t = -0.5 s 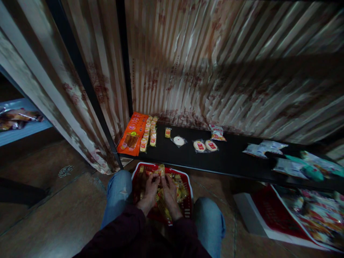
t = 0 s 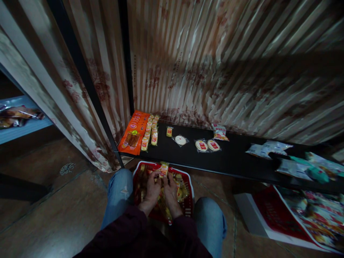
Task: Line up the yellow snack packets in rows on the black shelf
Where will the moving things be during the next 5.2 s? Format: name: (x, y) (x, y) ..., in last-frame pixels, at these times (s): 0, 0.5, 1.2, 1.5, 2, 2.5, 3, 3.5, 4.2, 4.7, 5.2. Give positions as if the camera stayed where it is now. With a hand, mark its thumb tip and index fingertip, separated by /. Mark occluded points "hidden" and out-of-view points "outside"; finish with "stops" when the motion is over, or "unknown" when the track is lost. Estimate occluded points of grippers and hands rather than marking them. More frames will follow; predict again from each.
yellow snack packet with red label: (164, 171) (162, 167) (160, 156) (159, 152) (157, 149) (157, 145) (156, 143) stops
left hand: (160, 181)/(161, 174) (158, 177)/(159, 170) (157, 166)/(158, 159) (156, 163)/(158, 155) (154, 158)/(157, 151) (153, 154)/(156, 147) (153, 152)/(156, 146) (154, 152)/(156, 147) (154, 157)/(157, 147) (153, 159)/(158, 148) (151, 159)/(156, 148)
right hand: (164, 174)/(163, 171) (163, 170)/(161, 167) (161, 159)/(160, 156) (160, 155)/(159, 152) (159, 152)/(158, 149) (158, 148)/(157, 146) (158, 147)/(158, 145) (157, 147)/(157, 145) (158, 147)/(158, 144) (159, 143)/(159, 141) (159, 136)/(160, 133)

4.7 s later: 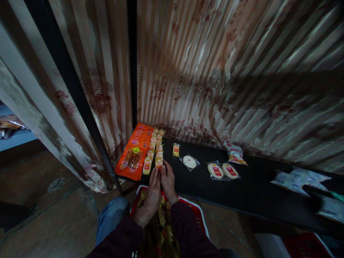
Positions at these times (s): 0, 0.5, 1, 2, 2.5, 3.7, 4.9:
left hand: (155, 186)/(162, 172) (154, 186)/(160, 172) (153, 185)/(160, 170) (150, 185)/(157, 176) (152, 170)/(149, 157) (151, 161)/(152, 153) (150, 166)/(152, 156)
right hand: (164, 166)/(163, 162) (164, 156)/(164, 152) (161, 154)/(163, 151) (162, 157)/(166, 154) (162, 158)/(165, 154) (162, 155)/(163, 150) (155, 150)/(155, 147)

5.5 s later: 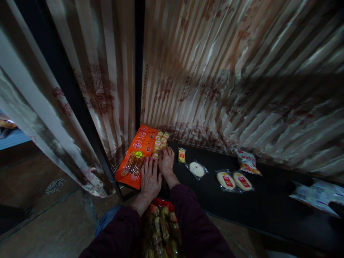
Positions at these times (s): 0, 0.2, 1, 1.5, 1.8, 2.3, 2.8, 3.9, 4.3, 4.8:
left hand: (159, 173)/(157, 160) (162, 175)/(158, 160) (159, 172)/(157, 160) (158, 172)/(159, 161) (158, 172)/(157, 160) (159, 172)/(157, 160) (159, 173)/(158, 164) (159, 173)/(158, 168) (158, 172)/(158, 164) (156, 172)/(158, 162)
right hand: (162, 152)/(159, 150) (162, 153)/(159, 150) (169, 165)/(168, 159) (168, 162)/(166, 158) (167, 161)/(168, 156) (170, 162)/(170, 157) (170, 168)/(166, 164) (165, 173)/(164, 170) (165, 171)/(165, 168) (166, 162)/(166, 157)

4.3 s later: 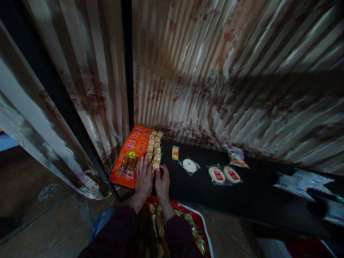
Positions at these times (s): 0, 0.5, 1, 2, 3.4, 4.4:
left hand: (152, 170)/(152, 163) (150, 170)/(151, 160) (151, 171)/(151, 160) (154, 193)/(160, 182) (147, 240)/(151, 220) (140, 226)/(144, 208)
right hand: (159, 169)/(159, 166) (160, 160)/(160, 156) (160, 161)/(162, 157) (162, 183)/(164, 174) (156, 235)/(151, 222) (156, 235)/(150, 226)

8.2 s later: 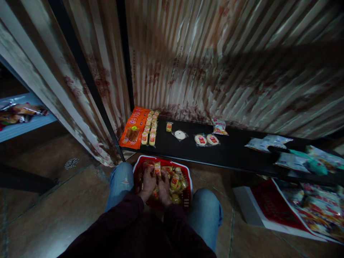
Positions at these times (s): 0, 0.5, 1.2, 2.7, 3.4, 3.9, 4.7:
left hand: (153, 174)/(155, 168) (156, 172)/(158, 166) (160, 169)/(158, 164) (155, 167)/(155, 165) (156, 168)/(155, 168) (156, 171)/(157, 170) (157, 171)/(156, 172)

